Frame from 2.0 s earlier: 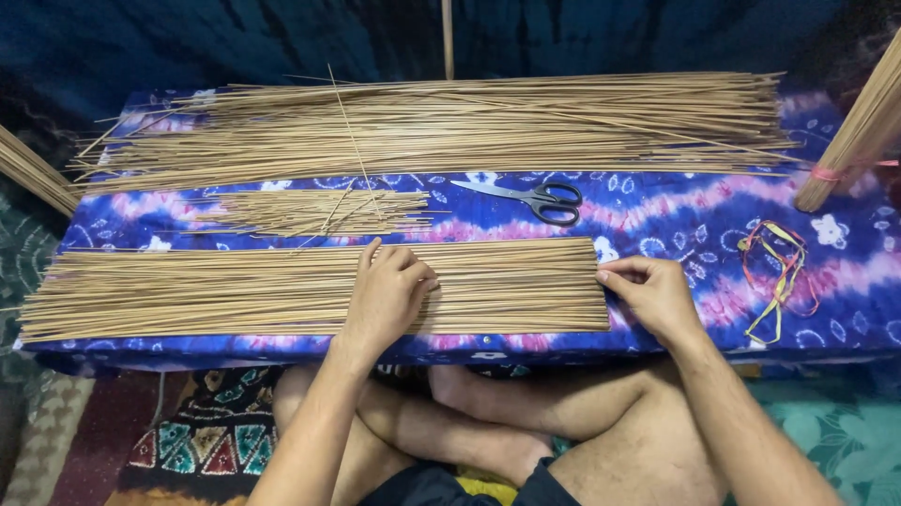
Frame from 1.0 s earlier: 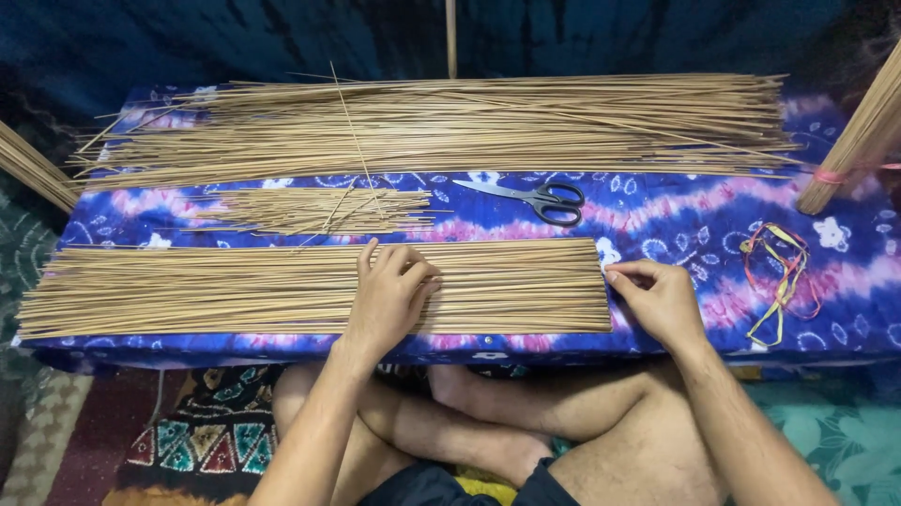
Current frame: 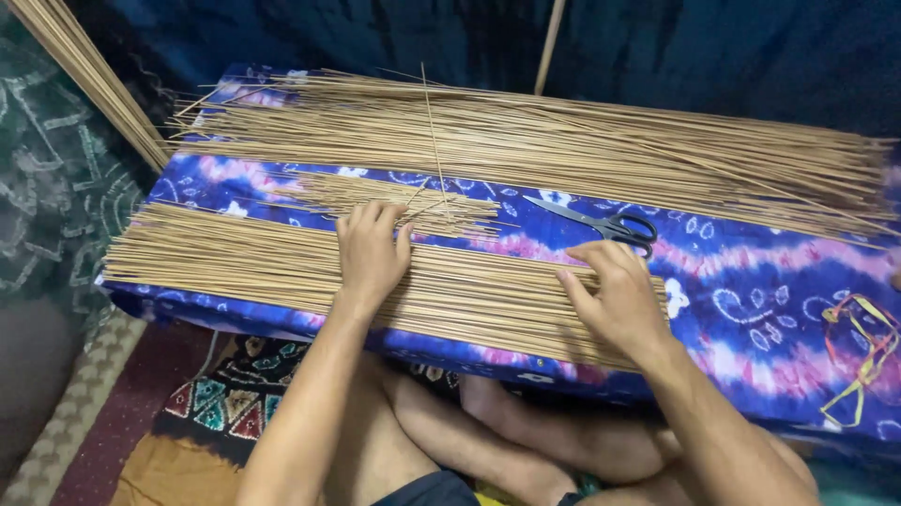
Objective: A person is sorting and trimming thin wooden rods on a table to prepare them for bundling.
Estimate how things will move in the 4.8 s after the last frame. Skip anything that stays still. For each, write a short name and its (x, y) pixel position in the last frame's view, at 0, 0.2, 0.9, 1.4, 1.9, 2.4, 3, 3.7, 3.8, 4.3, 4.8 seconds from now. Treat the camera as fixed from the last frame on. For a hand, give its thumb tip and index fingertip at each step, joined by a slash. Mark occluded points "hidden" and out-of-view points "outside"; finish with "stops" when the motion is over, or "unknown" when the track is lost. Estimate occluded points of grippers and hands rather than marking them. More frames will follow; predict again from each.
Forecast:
long thin wooden rod: hidden hidden hidden hidden hidden hidden hidden (453, 223) (448, 231) (401, 261) (388, 256)
short thin wooden offcut: (432, 134) (432, 134) (447, 124) (434, 200) hidden hidden hidden hidden hidden hidden hidden
left hand: (411, 230)/(408, 213) (406, 230)/(400, 210) (399, 213)/(400, 215) (402, 194)/(399, 198) (397, 190)/(394, 197) (431, 179)/(431, 169) (459, 174)/(460, 169) (497, 238)/(507, 232) (473, 250)/(484, 245) (521, 293)/(531, 293) (474, 271)/(485, 273)
right hand: (561, 278)/(564, 256) (488, 222)/(493, 215) (454, 166)/(457, 164) (456, 197)/(453, 195) (472, 186)/(474, 182) (519, 165)/(525, 157) (543, 159)/(547, 163) (568, 241)/(562, 239) (599, 255)/(593, 251) (553, 306)/(551, 307) (616, 305)/(613, 303)

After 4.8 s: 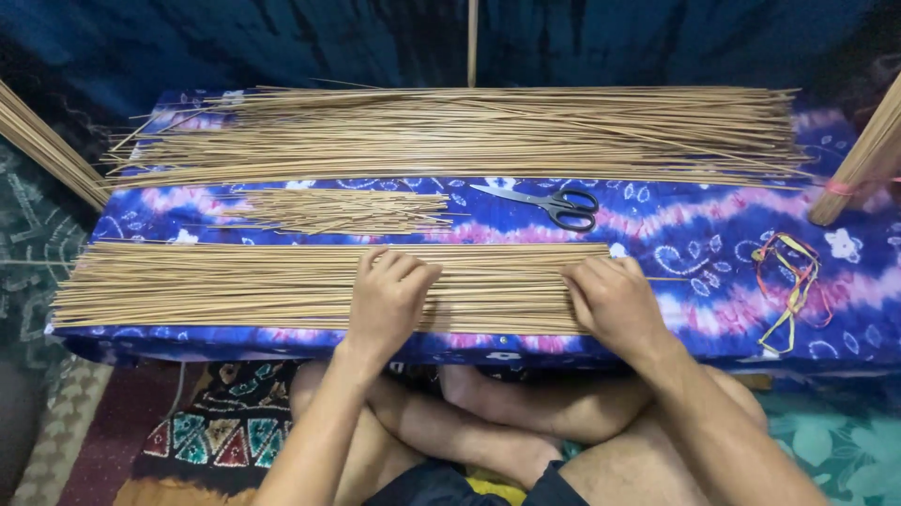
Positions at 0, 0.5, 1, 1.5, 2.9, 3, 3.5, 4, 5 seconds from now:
long thin wooden rod: (345, 271) (308, 272) (293, 263) (329, 247) (337, 234) (335, 238) (327, 238) (326, 236) (320, 295)
left hand: (430, 272)/(442, 272) (473, 278)/(479, 280) (485, 268)/(487, 265) (493, 261)/(493, 261) (501, 270)/(500, 261) (500, 274)/(498, 263) (498, 274)/(495, 265) (496, 271)/(495, 261) (486, 290)/(489, 293)
right hand: (568, 282)/(566, 280) (571, 291)/(564, 287) (612, 277)/(604, 262) (617, 269)/(612, 263) (619, 275)/(614, 268) (619, 274)/(617, 268) (612, 278)/(617, 274) (616, 277)/(623, 276) (624, 279)/(621, 266)

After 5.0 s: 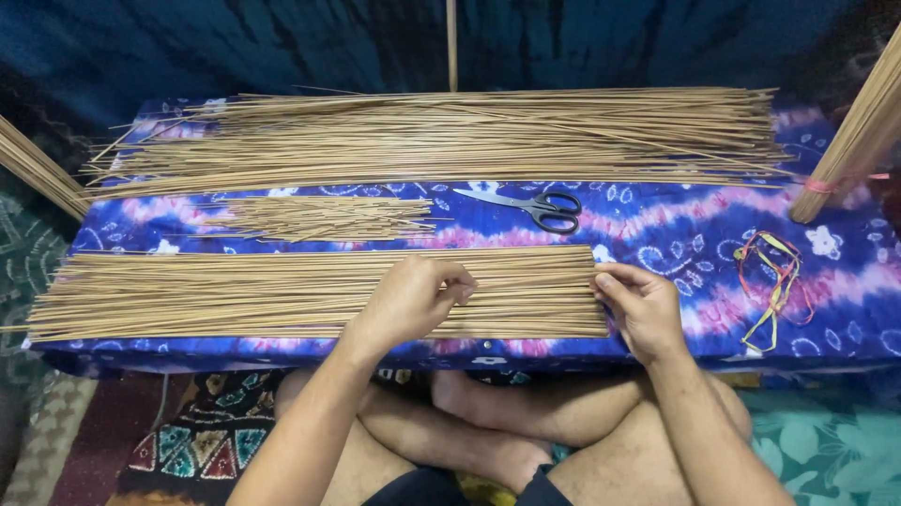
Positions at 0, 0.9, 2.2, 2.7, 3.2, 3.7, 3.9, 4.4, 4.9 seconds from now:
long thin wooden rod: (298, 304) (299, 316) (299, 327) (298, 330) (305, 328) (308, 310) (320, 290) (341, 301) (414, 295)
left hand: (464, 293)/(468, 297) (468, 295)/(480, 290) (478, 296)/(487, 295) (479, 298)/(487, 297) (494, 305)/(501, 307) (492, 307)/(489, 307) (469, 297)/(466, 294) (484, 307)/(486, 290) (487, 310)/(488, 292)
right hand: (602, 279)/(600, 266) (607, 273)/(613, 263) (607, 275)/(613, 259) (606, 276)/(612, 262) (526, 296)/(521, 265) (526, 312)/(524, 316) (556, 305)/(551, 305) (521, 319)/(516, 320) (514, 327)/(507, 323)

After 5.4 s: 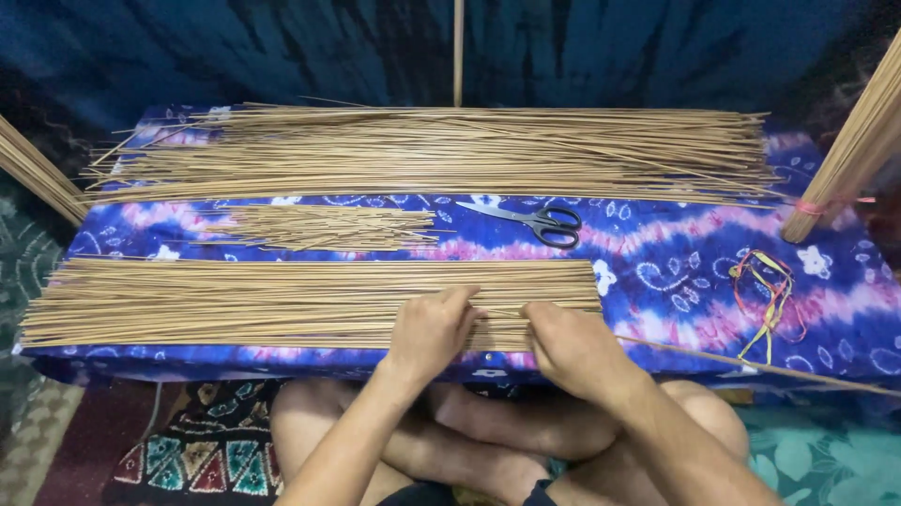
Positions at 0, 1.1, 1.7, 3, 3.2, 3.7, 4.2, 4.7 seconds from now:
black-handled scissors: (532, 221) (532, 221) (532, 221) (532, 221) (532, 221) (531, 219) (537, 257) (502, 264)
long thin wooden rod: (528, 316) (581, 340) (610, 366) (519, 381) (513, 390) (499, 383) stops
left hand: (475, 309)/(478, 290) (457, 312)/(462, 285) (458, 307)/(463, 289) (442, 275)/(441, 260) (439, 279)/(440, 265) (441, 279)/(444, 263) (443, 275)/(444, 262) (455, 281)/(461, 266)
right hand: (538, 332)/(529, 325) (559, 339)/(544, 327) (544, 347)/(517, 326) (511, 346)/(492, 334) (547, 248)/(543, 236) (549, 237)/(557, 227) (542, 293)/(568, 272) (501, 294)/(544, 275)

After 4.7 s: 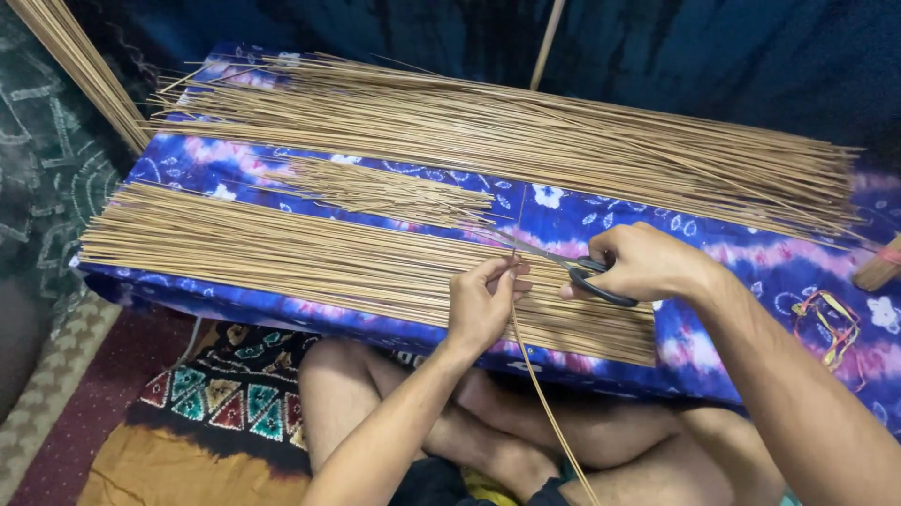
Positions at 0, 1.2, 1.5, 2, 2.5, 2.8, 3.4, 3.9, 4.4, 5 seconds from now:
black-handled scissors: (574, 267) (587, 244) (597, 237) (603, 225) stops
long thin wooden rod: (538, 387) (549, 407) (555, 406) (592, 403) (692, 335) (689, 323) (555, 291) (476, 285) (386, 263) (374, 246)
left hand: (514, 274)/(523, 260) (515, 287)/(521, 270) (503, 274)/(508, 259) (494, 236)/(494, 222) (373, 211)/(369, 201) (464, 231)/(440, 190) (469, 277)/(472, 277) (527, 298)/(525, 297) (525, 296)/(526, 294) (506, 275)/(503, 277)
right hand: (567, 299)/(614, 287) (583, 273)/(614, 261) (615, 254)/(621, 240) (548, 283)/(536, 305) (599, 295)/(592, 305) (585, 295)/(575, 296) (612, 306)/(603, 301) (581, 309)/(581, 307) (585, 306)/(586, 309) (673, 310)/(662, 303)

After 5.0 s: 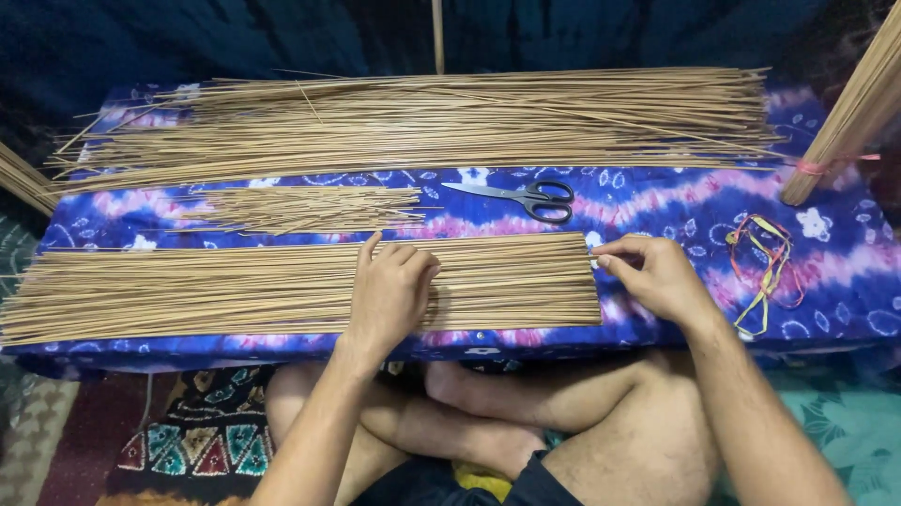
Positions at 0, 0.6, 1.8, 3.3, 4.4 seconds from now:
left hand: (437, 267)/(434, 269) (428, 273)/(424, 273) (433, 290)/(432, 255) stops
right hand: (607, 265)/(597, 261) (595, 267)/(590, 257) (554, 319)/(597, 245) (553, 322)/(591, 262) (565, 311)/(602, 282)

